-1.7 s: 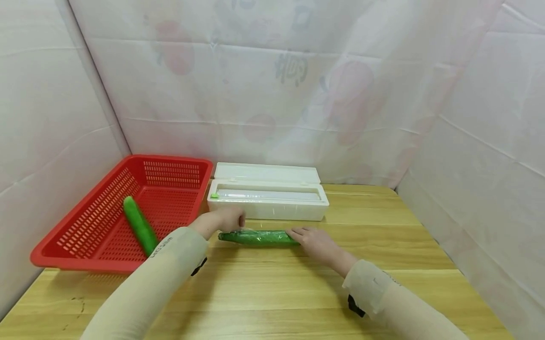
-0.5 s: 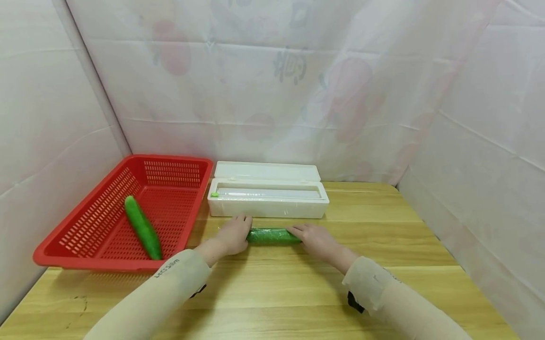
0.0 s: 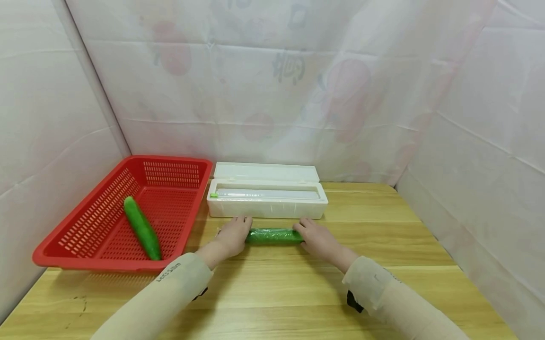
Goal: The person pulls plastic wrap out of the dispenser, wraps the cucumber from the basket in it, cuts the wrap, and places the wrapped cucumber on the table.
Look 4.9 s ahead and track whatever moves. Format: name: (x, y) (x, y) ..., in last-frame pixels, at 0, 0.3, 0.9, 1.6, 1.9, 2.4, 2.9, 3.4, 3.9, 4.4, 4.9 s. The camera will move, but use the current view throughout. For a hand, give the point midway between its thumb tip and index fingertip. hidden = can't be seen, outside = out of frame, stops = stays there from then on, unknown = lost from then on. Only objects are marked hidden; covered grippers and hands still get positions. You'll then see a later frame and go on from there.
green cucumber: (269, 236) (269, 235) (270, 233) (270, 230) (270, 229) stops
right hand: (305, 239) (305, 238) (304, 235) (304, 232) (303, 232) (302, 232) (302, 230) (302, 231) (302, 229) (303, 227) (296, 228)

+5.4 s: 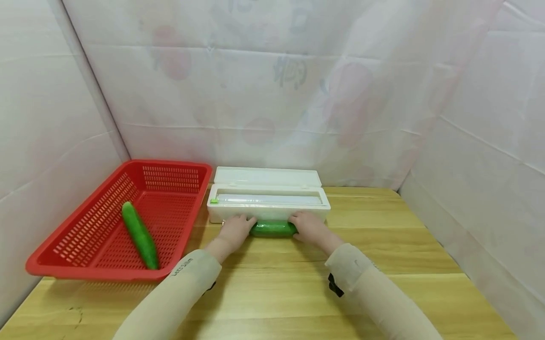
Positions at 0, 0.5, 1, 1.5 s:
left hand: (258, 227) (259, 226) (265, 225) (250, 203)

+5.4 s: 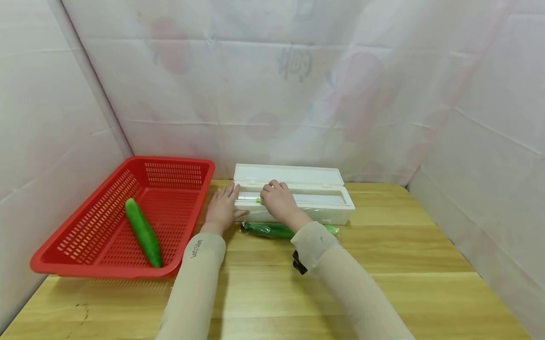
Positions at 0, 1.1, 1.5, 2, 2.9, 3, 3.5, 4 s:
small green cutter slider: (259, 200) (282, 200) (289, 201) (299, 201) (322, 201) (323, 201) (326, 202) (338, 202)
right hand: (268, 202) (291, 202) (298, 202) (310, 203) (332, 204) (333, 204) (336, 204) (347, 206)

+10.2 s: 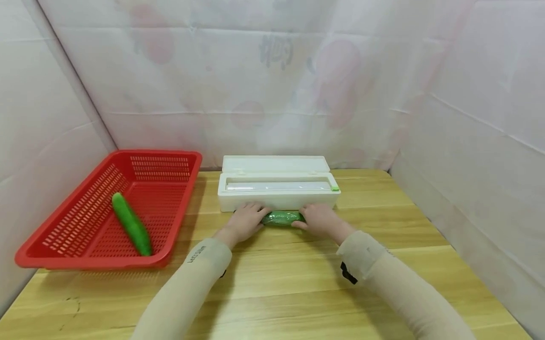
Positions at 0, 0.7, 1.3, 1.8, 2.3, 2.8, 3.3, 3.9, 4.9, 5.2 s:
green cucumber: (280, 218) (281, 220) (281, 222) (280, 222) (281, 207) (282, 189) (282, 204) (291, 195) (359, 195) (362, 199)
clear plastic wrap sheet: (280, 218) (281, 220) (281, 222) (280, 222) (281, 207) (282, 189) (282, 204) (291, 195) (359, 195) (362, 199)
left hand: (276, 218) (278, 221) (276, 221) (270, 219) (259, 208) (250, 179) (275, 185) (285, 186) (263, 198) (261, 198)
right hand: (307, 224) (305, 223) (309, 221) (307, 219) (310, 208) (316, 199) (295, 202) (296, 194) (364, 190) (369, 196)

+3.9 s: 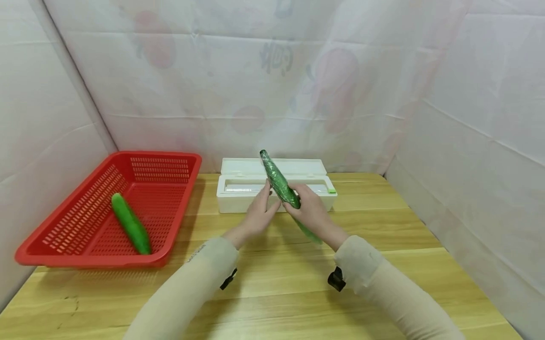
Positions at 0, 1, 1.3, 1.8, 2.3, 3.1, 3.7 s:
green cucumber: (290, 196) (355, 197) (358, 201) (355, 206) (354, 206) hidden hidden
clear plastic wrap sheet: (290, 196) (355, 197) (358, 201) (355, 206) (354, 206) hidden hidden
left hand: (283, 187) (261, 199) (259, 200) (256, 201) (250, 193) (239, 192) (240, 189)
right hand: (294, 195) (360, 192) (365, 199) (363, 206) (362, 200) (332, 194) (330, 193)

